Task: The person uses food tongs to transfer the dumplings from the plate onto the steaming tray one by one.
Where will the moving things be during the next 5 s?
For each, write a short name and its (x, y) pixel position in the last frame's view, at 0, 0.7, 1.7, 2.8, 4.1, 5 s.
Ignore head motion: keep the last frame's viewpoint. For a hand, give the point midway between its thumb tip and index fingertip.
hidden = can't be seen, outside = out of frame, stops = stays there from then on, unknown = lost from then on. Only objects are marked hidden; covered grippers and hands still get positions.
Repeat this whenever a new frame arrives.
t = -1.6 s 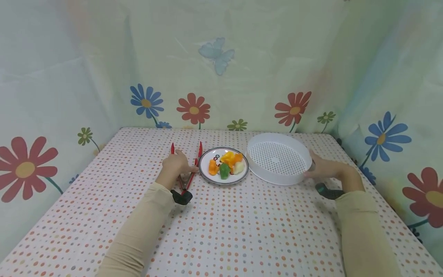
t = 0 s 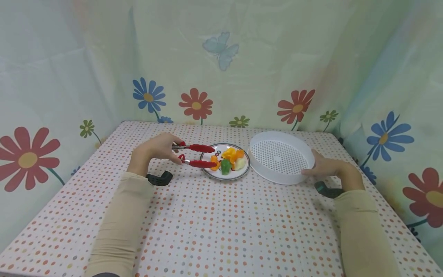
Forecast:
red food tongs: (182, 152) (186, 155) (186, 155) (224, 142) (261, 152) (218, 145)
orange dumpling: (215, 162) (215, 162) (211, 160) (249, 144) (274, 155) (271, 155)
left hand: (192, 153) (197, 156) (197, 157) (235, 147) (270, 156) (229, 144)

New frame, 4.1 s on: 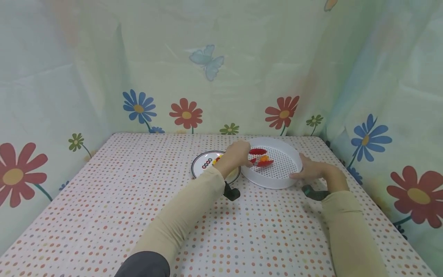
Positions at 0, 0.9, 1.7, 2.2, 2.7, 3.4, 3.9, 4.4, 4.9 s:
red food tongs: (251, 157) (208, 152) (194, 151) (186, 163) (188, 164) (186, 163) (184, 158) (204, 155) (235, 147)
green dumpling: (217, 172) (217, 172) (217, 172) (217, 172) (217, 171) (215, 168) (215, 162) (235, 158) (258, 152)
left hand: (260, 160) (220, 150) (205, 155) (196, 164) (198, 167) (195, 164) (194, 161) (214, 156) (241, 152)

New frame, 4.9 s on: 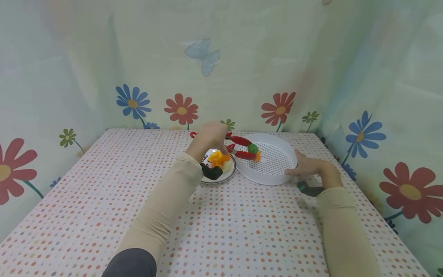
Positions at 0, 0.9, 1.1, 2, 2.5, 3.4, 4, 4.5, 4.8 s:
red food tongs: (229, 143) (236, 145) (238, 146) (206, 145) (185, 154) (184, 156) stops
left hand: (236, 148) (241, 148) (243, 149) (217, 149) (197, 156) (195, 158) stops

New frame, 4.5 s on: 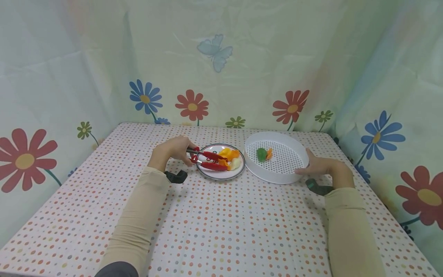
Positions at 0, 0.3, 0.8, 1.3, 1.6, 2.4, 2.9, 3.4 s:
red food tongs: (194, 155) (194, 154) (193, 151) (213, 143) (242, 146) (263, 154) (264, 153) (239, 133)
orange dumpling: (224, 163) (224, 164) (223, 159) (243, 144) (270, 144) (279, 158) stops
left hand: (204, 158) (205, 158) (205, 154) (225, 146) (253, 150) (271, 160) (273, 159) (251, 135)

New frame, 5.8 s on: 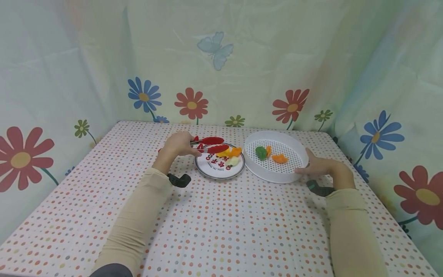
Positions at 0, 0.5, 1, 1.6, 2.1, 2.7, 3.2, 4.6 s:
red food tongs: (197, 145) (198, 148) (198, 148) (194, 143) (224, 139) (248, 146) (251, 146) (199, 151)
yellow dumpling: (224, 152) (226, 149) (228, 149) (225, 145) (256, 142) (269, 162) stops
left hand: (207, 149) (208, 154) (208, 152) (205, 147) (234, 145) (255, 152) (258, 153) (209, 157)

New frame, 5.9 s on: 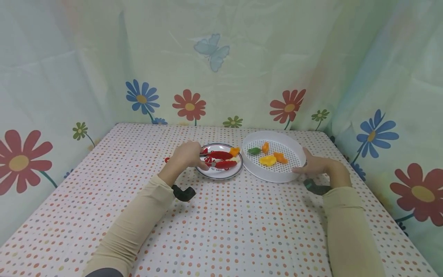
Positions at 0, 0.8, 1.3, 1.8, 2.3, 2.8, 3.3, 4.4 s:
red food tongs: (205, 158) (203, 155) (213, 143) (254, 141) (261, 143) (270, 146) (270, 150) (236, 141)
white dumpling: (233, 160) (231, 158) (245, 140) (276, 144) (277, 147) (277, 150) (277, 153) (280, 154)
left hand: (215, 162) (212, 159) (224, 148) (263, 147) (270, 148) (276, 150) (276, 153) (247, 144)

